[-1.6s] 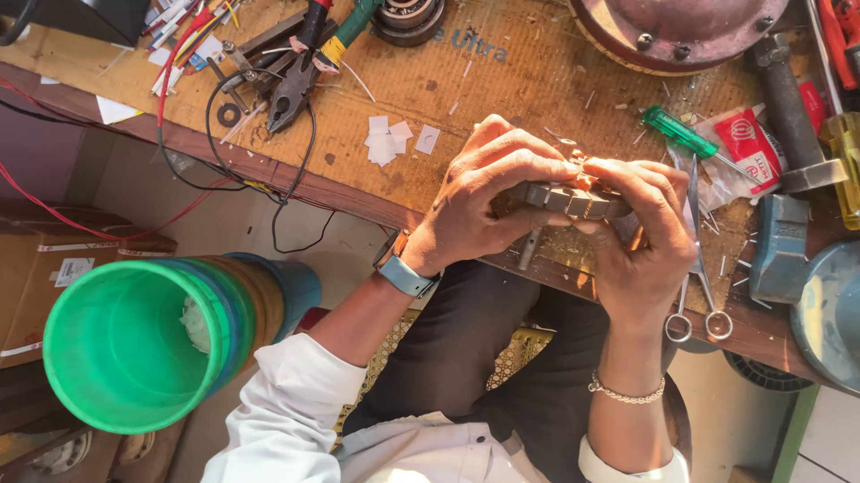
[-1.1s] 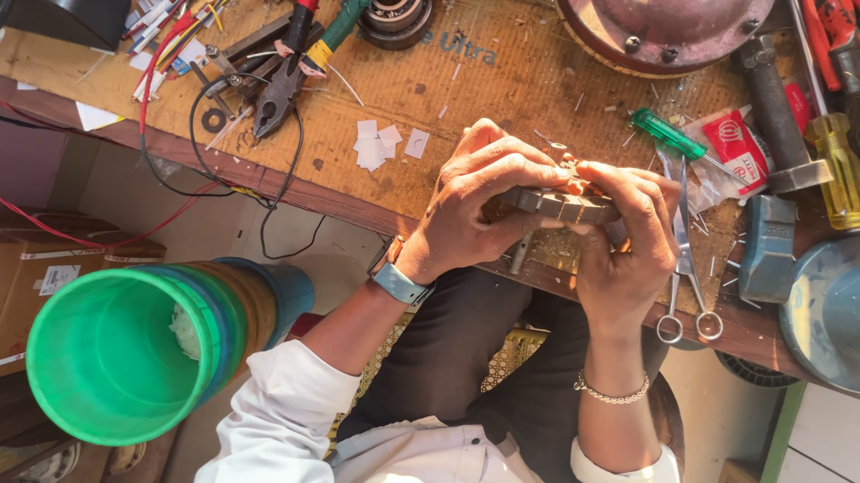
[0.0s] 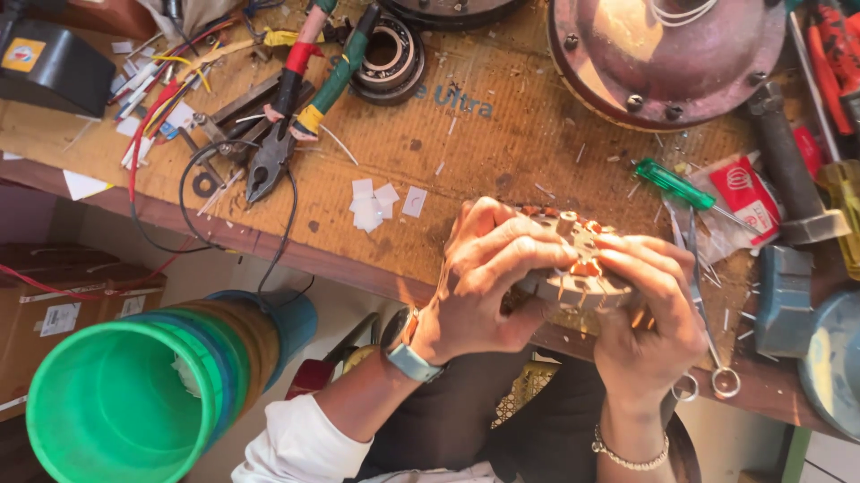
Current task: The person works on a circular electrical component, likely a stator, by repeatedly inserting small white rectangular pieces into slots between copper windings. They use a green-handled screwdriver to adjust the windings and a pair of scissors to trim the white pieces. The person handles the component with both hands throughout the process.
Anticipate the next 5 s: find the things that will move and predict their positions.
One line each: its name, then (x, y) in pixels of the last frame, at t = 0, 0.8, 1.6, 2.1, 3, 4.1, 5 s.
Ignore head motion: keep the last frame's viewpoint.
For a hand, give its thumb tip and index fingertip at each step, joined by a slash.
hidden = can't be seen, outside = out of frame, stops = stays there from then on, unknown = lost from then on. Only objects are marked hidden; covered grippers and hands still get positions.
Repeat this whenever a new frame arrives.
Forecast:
circular stator with copper windings: (578, 266) (578, 258) (582, 276) (588, 282) (608, 268) (599, 273) (591, 279)
green-handled screwdriver: (689, 193) (689, 193) (689, 193) (689, 193) (689, 193) (706, 339) (655, 292)
left hand: (558, 293)/(566, 254) (551, 295)/(566, 257) (589, 300)/(580, 265) (579, 308)/(585, 262) (577, 289)/(588, 248) (592, 294)/(622, 264) (588, 301)/(610, 278)
right hand: (592, 274)/(607, 258) (595, 272)/(614, 266) (622, 301)/(623, 258) (609, 304)/(631, 266) (659, 302)/(691, 282) (668, 331)/(689, 306) (647, 314)/(661, 300)

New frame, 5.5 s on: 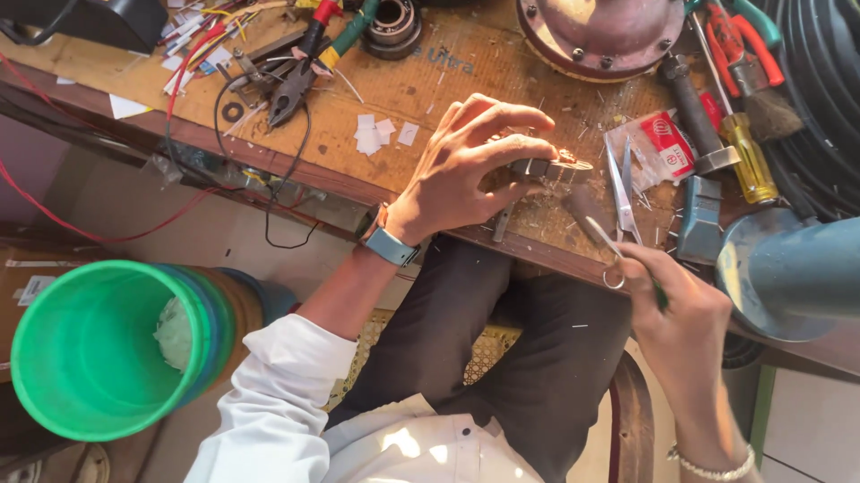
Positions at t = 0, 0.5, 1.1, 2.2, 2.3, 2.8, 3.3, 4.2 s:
green-handled screwdriver: (632, 264) (635, 311) (618, 361) (631, 226) (633, 220) (613, 201) (589, 216) (638, 222)
left hand: (531, 186)/(546, 152) (524, 185)/(538, 158) (519, 183)/(518, 137) (533, 184)/(536, 147) (535, 184)/(536, 147) (538, 181)/(550, 137) (543, 185)/(558, 144) (524, 181)/(537, 149)
right hand: (623, 257)/(622, 241) (650, 308)/(623, 297) (606, 408)/(631, 349) (612, 218)/(691, 212) (615, 215)/(692, 208) (586, 194)/(632, 196) (564, 201)/(592, 202) (621, 215)/(646, 207)

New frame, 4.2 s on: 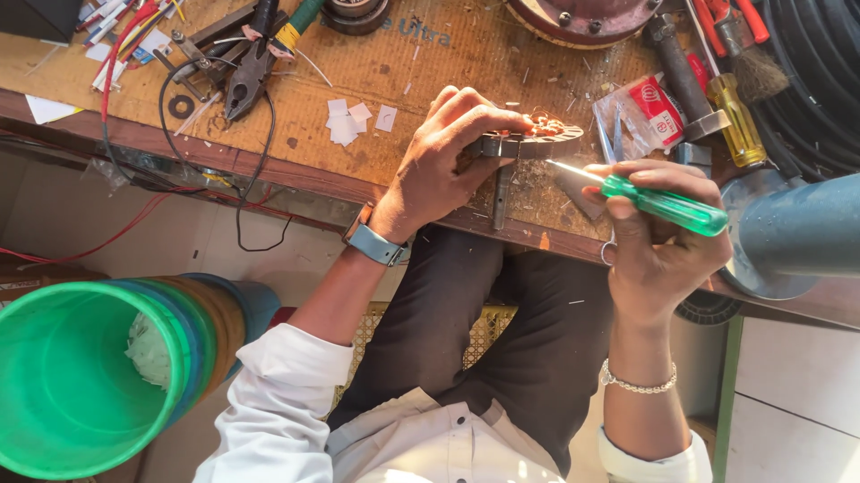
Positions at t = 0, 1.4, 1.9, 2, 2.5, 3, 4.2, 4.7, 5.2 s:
circular stator with copper windings: (527, 138) (509, 137) (515, 138) (515, 139) (509, 137) (500, 125) (515, 145) (500, 127) (500, 153)
green-handled screwdriver: (634, 196) (649, 196) (601, 190) (595, 195) (642, 198) (619, 55) (611, 103) stops
left hand: (509, 159)/(522, 125) (503, 164)/(513, 110) (494, 155)/(547, 111) (487, 155)/(546, 112) (496, 170)/(527, 102) (475, 159)/(486, 116) (483, 161)/(503, 123) (490, 182)/(506, 103) (342, 169)/(323, 122)
right hand: (615, 190)/(639, 179) (625, 191)/(748, 189) (582, 186)/(645, 199) (580, 194)/(638, 209) (623, 176)/(699, 176) (610, 108)/(622, 78) (513, 163)/(517, 113) (617, 218)/(624, 202) (632, 254)/(644, 245)

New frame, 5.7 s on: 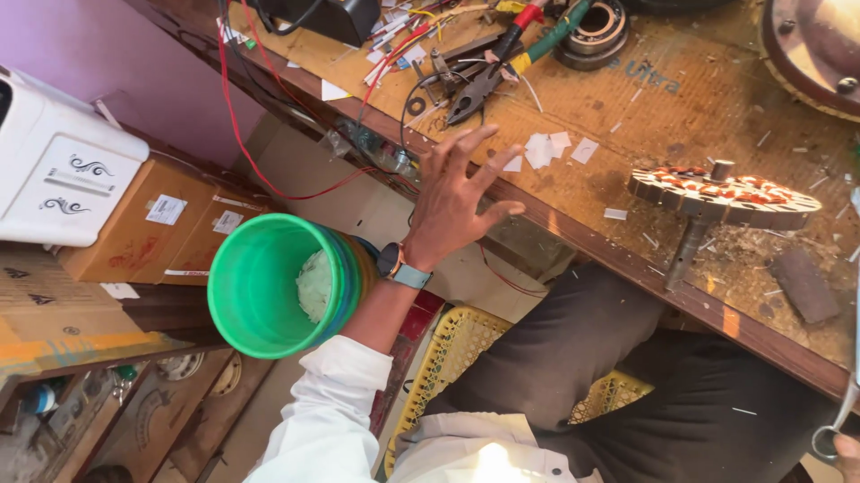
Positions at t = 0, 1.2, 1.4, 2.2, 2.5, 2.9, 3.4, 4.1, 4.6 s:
steel scissors: (852, 382) (745, 368) (693, 379) (672, 384) (673, 402) (811, 383) (796, 288) (818, 304) (818, 304)
small white rectangular paper piece: hidden (639, 318) (665, 330) (673, 336) (675, 330) (671, 364) (651, 361) (655, 365) (664, 352)
left hand: (523, 210)/(516, 152) (625, 318)/(636, 299) (661, 323)/(668, 317) (668, 330)/(667, 330) (671, 326)/(675, 326) (658, 355)/(669, 356) (644, 354)/(642, 358) (643, 361)/(644, 351) (654, 353)/(656, 347)
right hand: (828, 393)/(859, 384) (641, 441)/(641, 395) (615, 462)/(609, 403) (612, 470)/(602, 418) (623, 465)/(620, 432) (764, 441)/(818, 404) (756, 344)/(768, 316) (656, 366)/(674, 362) (663, 358)/(683, 352)

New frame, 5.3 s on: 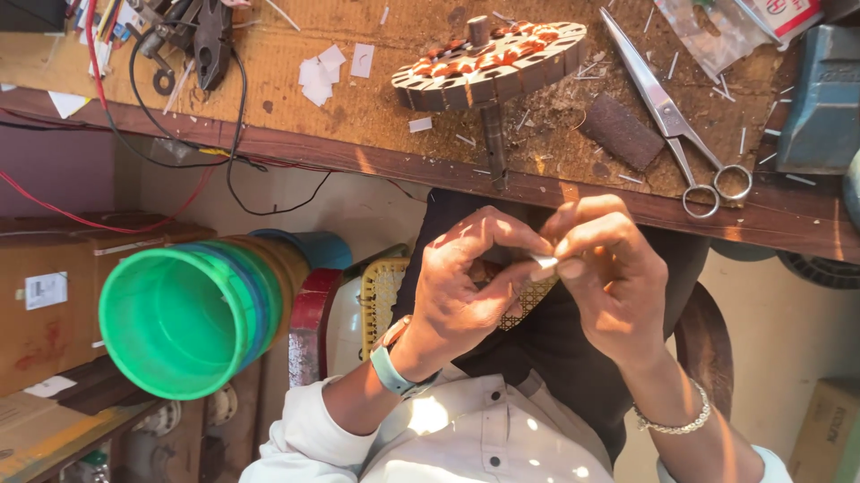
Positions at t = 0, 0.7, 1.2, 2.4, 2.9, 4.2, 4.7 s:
circular stator with copper windings: (489, 67) (489, 67) (489, 67) (489, 67) (489, 67) (525, 46) (528, 11)
small white rectangular paper piece: (546, 262) (559, 259) (546, 289) (529, 272) (536, 278) (670, 216) (590, 16)
left hand: (536, 269)/(538, 252) (545, 269)/(539, 260) (535, 292)/(535, 286) (523, 272)/(518, 261) (524, 298)/(527, 269) (518, 74)/outside (525, 43)/outside
right hand: (559, 260)/(565, 247) (558, 266)/(577, 252) (556, 286)/(565, 283) (534, 270)/(542, 258) (543, 276)/(557, 269) (661, 190)/(690, 201) (599, 17)/(620, 10)

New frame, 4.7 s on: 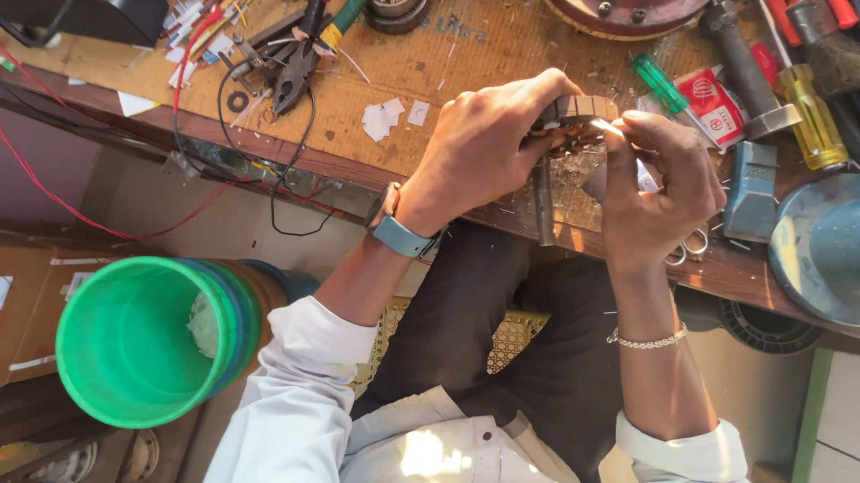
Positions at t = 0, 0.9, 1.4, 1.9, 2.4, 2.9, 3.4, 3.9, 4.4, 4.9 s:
circular stator with copper windings: (567, 115) (568, 118) (555, 132) (579, 139) (583, 139) (580, 135) (562, 132) (590, 125) stops
small white rectangular paper piece: (606, 127) (588, 137) (568, 148) (591, 154) (603, 152) (602, 146) (598, 146) (606, 154) hidden hidden
left hand: (562, 136)/(565, 96) (568, 143)/(583, 95) (544, 157)/(558, 120) (562, 161)/(574, 130) (563, 158)/(555, 141) (566, 159)/(551, 140) (570, 152)/(572, 119) (552, 155)/(560, 134) (558, 143)/(557, 126) (563, 149)/(557, 129)
right hand: (611, 130)/(629, 128) (599, 136)/(611, 130) (581, 156)/(591, 150) (591, 173)/(611, 159) (603, 176)/(603, 157) (594, 171)/(596, 156) (611, 148)/(619, 145) (610, 155)/(624, 148) (617, 165)/(619, 145) (611, 167)/(604, 142)

